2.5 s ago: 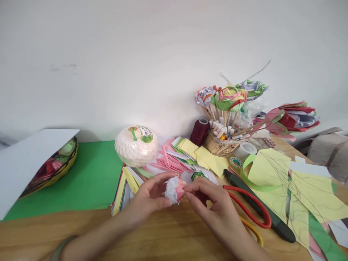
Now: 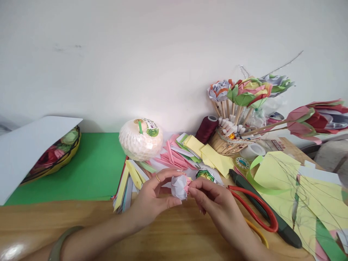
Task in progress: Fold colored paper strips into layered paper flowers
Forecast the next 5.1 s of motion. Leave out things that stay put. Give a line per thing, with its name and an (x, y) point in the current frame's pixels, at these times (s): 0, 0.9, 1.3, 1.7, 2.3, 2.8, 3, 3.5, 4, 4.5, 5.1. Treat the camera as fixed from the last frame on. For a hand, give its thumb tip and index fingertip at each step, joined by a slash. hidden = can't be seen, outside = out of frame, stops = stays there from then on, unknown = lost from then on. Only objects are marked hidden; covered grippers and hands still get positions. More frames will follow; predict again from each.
white, pink and yellow paper flower: (181, 186) (182, 189) (182, 189) (182, 189) (180, 189) (181, 188) (181, 189) (180, 189) (181, 191) (183, 196) (179, 189)
left hand: (182, 202)/(182, 175) (182, 205)/(181, 178) (183, 206)/(182, 177) (183, 205)/(183, 178) (175, 199)/(183, 181) (181, 202)/(180, 179) (181, 202)/(180, 178) (182, 200)/(181, 178) (182, 206)/(181, 179) (183, 210)/(183, 184) (180, 201)/(180, 179)
right hand: (188, 187)/(187, 198) (188, 194)/(190, 203) (187, 190)/(188, 197) (193, 192)/(189, 198) (193, 192)/(190, 199) (187, 192)/(188, 194) (190, 187)/(188, 197) (186, 190)/(189, 198) (189, 194)/(187, 199) (185, 203)/(191, 205) (186, 192)/(186, 200)

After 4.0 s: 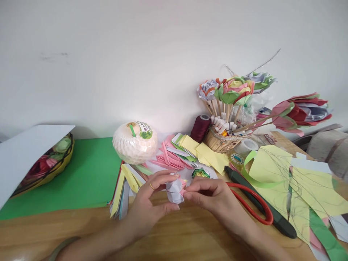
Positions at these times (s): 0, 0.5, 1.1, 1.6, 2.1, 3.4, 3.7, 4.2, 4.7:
white, pink and yellow paper flower: (176, 191) (178, 196) (174, 189) (175, 188) (174, 198) (173, 193) (177, 192) (172, 182) (174, 188)
left hand: (177, 206)/(176, 179) (179, 210)/(178, 184) (175, 201)/(175, 179) (176, 201)/(174, 177) (170, 180)/(182, 183) (167, 176)/(181, 173) (171, 186)/(179, 174) (174, 195)/(171, 168) (177, 201)/(177, 173)
right hand: (183, 193)/(182, 199) (179, 203)/(185, 204) (180, 192)/(181, 199) (180, 190)/(180, 199) (185, 195)/(180, 195) (184, 195)/(180, 192) (190, 190)/(186, 188) (190, 196)/(178, 189) (184, 195)/(179, 202)

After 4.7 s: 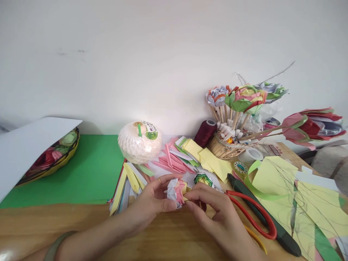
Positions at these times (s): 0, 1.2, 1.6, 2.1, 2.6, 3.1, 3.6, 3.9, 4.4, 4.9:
white, pink and yellow paper flower: (177, 192) (178, 193) (178, 191) (178, 195) (178, 196) (178, 194) (179, 198) stops
left hand: (181, 205)/(181, 177) (179, 204)/(181, 178) (181, 205)/(180, 178) (182, 209)/(182, 179) (182, 211)/(183, 181) (182, 209)/(182, 180) (183, 214)/(185, 183) (183, 212)/(184, 183) (182, 214)/(183, 184) (184, 217)/(185, 186)
right hand: (187, 200)/(182, 207) (190, 198)/(183, 210) (191, 198)/(186, 201) (185, 199)/(185, 211) (187, 199)/(185, 210) (185, 199)/(180, 209) (185, 203)/(182, 214) (184, 202)/(183, 212) (186, 207)/(182, 218) (185, 207)/(184, 217)

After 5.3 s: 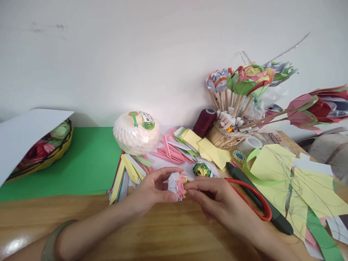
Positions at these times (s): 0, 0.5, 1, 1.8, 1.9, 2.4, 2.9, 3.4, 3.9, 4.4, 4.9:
white, pink and yellow paper flower: (177, 186) (177, 185) (177, 186) (175, 182) (176, 183) (174, 178) (175, 181) stops
left hand: (181, 199)/(182, 170) (181, 199)/(182, 171) (180, 199)/(182, 170) (181, 197)/(180, 168) (181, 198)/(181, 169) (178, 192)/(175, 164) (180, 196)/(177, 168) stops
right hand: (187, 191)/(182, 202) (184, 190)/(181, 200) (185, 189)/(183, 199) (184, 187)/(181, 196) (184, 188)/(183, 197) (188, 184)/(184, 182) (190, 189)/(185, 191) (185, 187)/(185, 194) (187, 198)/(182, 192) (184, 184)/(183, 192) (182, 187)/(181, 194)

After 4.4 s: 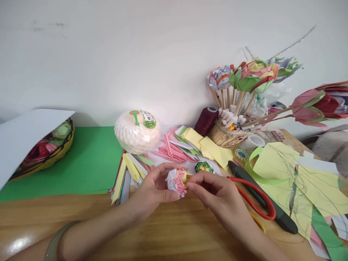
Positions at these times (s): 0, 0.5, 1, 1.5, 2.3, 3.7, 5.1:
left hand: (181, 196)/(178, 168) (182, 195)/(179, 168) (183, 197)/(179, 168) (175, 183)/(179, 162) (175, 178)/(182, 164) (172, 174)/(179, 163) (181, 187)/(183, 167)
right hand: (186, 183)/(186, 191) (185, 186)/(183, 193) (186, 189)/(185, 197) (201, 180)/(195, 183) (197, 183)/(190, 180) (190, 188)/(183, 189) (191, 184)/(187, 189)

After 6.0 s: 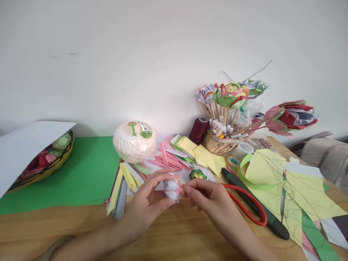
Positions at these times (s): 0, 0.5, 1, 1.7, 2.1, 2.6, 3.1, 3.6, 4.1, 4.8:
white, pink and yellow paper flower: (173, 188) (173, 189) (173, 188) (173, 190) (172, 187) (174, 191) (175, 194) (177, 195) (175, 191) (171, 192)
left hand: (173, 199)/(174, 180) (172, 198)/(174, 179) (172, 198)/(174, 179) (173, 201)/(173, 181) (172, 198)/(171, 179) (173, 204)/(175, 183) (173, 208)/(178, 187) (175, 210)/(179, 189) (173, 203)/(176, 184) (166, 180)/(175, 175)
right hand: (184, 188)/(180, 197) (181, 191)/(178, 200) (180, 189)/(179, 199) (187, 193)/(180, 194) (181, 188)/(176, 194) (181, 194)/(181, 204) (181, 199)/(179, 203) (178, 207)/(180, 204) (181, 196)/(180, 203) (188, 196)/(182, 203)

